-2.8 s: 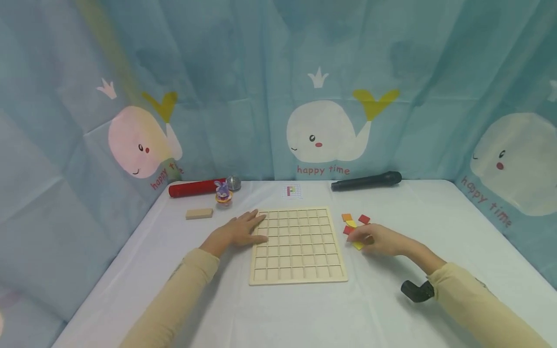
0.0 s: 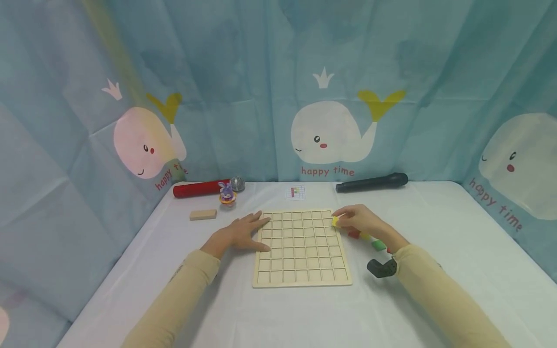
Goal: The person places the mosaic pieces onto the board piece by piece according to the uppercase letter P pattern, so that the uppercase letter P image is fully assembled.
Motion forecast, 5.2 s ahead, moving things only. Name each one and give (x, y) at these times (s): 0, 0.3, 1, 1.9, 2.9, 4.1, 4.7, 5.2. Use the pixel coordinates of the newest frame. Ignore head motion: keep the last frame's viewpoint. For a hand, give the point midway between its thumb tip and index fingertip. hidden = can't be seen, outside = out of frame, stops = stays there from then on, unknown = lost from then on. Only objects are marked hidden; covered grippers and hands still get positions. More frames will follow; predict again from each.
yellow mosaic tile: (336, 221) (327, 219) (310, 221) stops
right hand: (331, 222) (323, 219) (306, 222) (303, 220) (337, 208) (342, 218) stops

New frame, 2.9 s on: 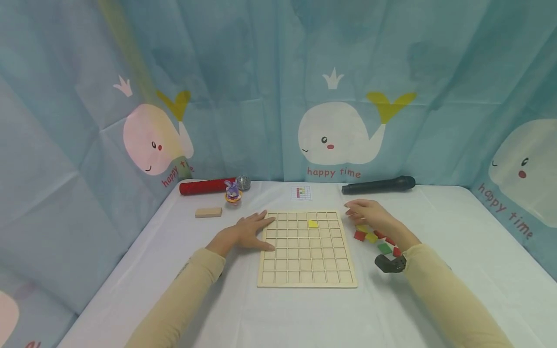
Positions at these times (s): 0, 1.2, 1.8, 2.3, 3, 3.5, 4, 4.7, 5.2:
orange mosaic tile: (358, 221) (358, 221) (358, 221) (357, 221) (355, 209) (340, 211) (325, 217) (310, 221) (306, 223)
right hand: (342, 209) (348, 220) (346, 219) (350, 221) (351, 210) (335, 214) (318, 220) (305, 223) (301, 222)

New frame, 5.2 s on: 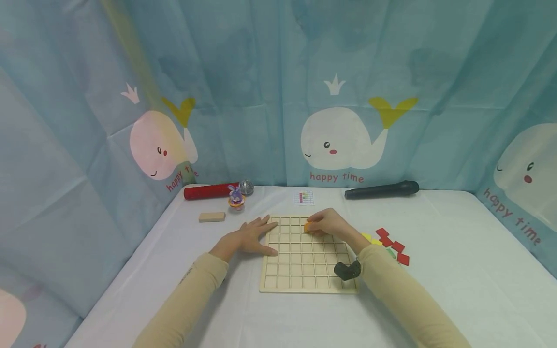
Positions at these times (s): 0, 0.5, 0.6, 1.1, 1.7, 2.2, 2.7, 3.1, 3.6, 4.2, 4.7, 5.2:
right hand: (303, 226) (304, 224) (302, 223) (303, 225) (308, 219) (336, 208) (358, 214) (363, 221) (364, 233) (367, 239) (367, 240) (371, 236)

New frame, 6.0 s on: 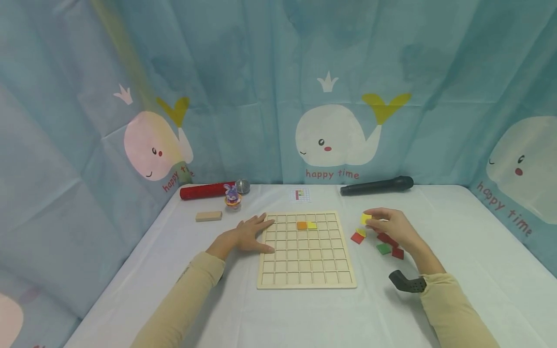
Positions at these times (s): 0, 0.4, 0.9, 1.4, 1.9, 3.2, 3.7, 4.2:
yellow square mosaic tile: (366, 219) (355, 222) (336, 227) (326, 231) (317, 231) (314, 233) stops
right hand: (362, 219) (351, 224) (333, 229) (322, 232) (313, 232) stops

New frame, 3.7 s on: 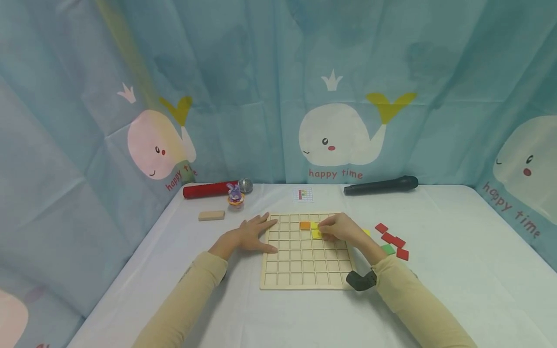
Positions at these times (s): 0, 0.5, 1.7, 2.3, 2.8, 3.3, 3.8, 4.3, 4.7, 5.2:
yellow rounded mosaic tile: (367, 232) (367, 232) (367, 232) (367, 232) (367, 232) (367, 233) (369, 232) (367, 223) (362, 225) (356, 229)
right hand: (315, 231) (318, 229) (354, 217) (357, 223) (359, 233) (359, 233) (360, 234) (360, 226) (356, 227) (349, 230)

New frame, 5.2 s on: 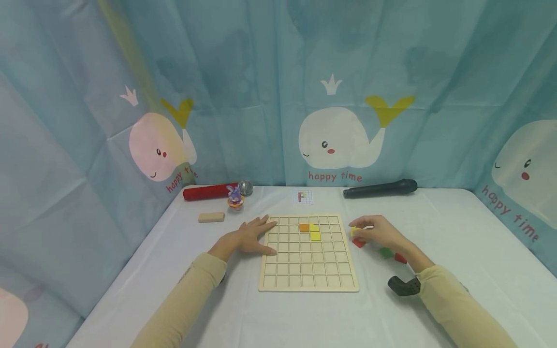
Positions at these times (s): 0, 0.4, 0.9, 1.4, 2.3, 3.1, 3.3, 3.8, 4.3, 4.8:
yellow rounded mosaic tile: (355, 231) (348, 234) (339, 238) (329, 240) (318, 243) stops
right hand: (348, 232) (342, 235) (332, 240) (323, 243) (313, 245) (312, 241) (313, 240) (325, 237) (340, 228) (354, 230)

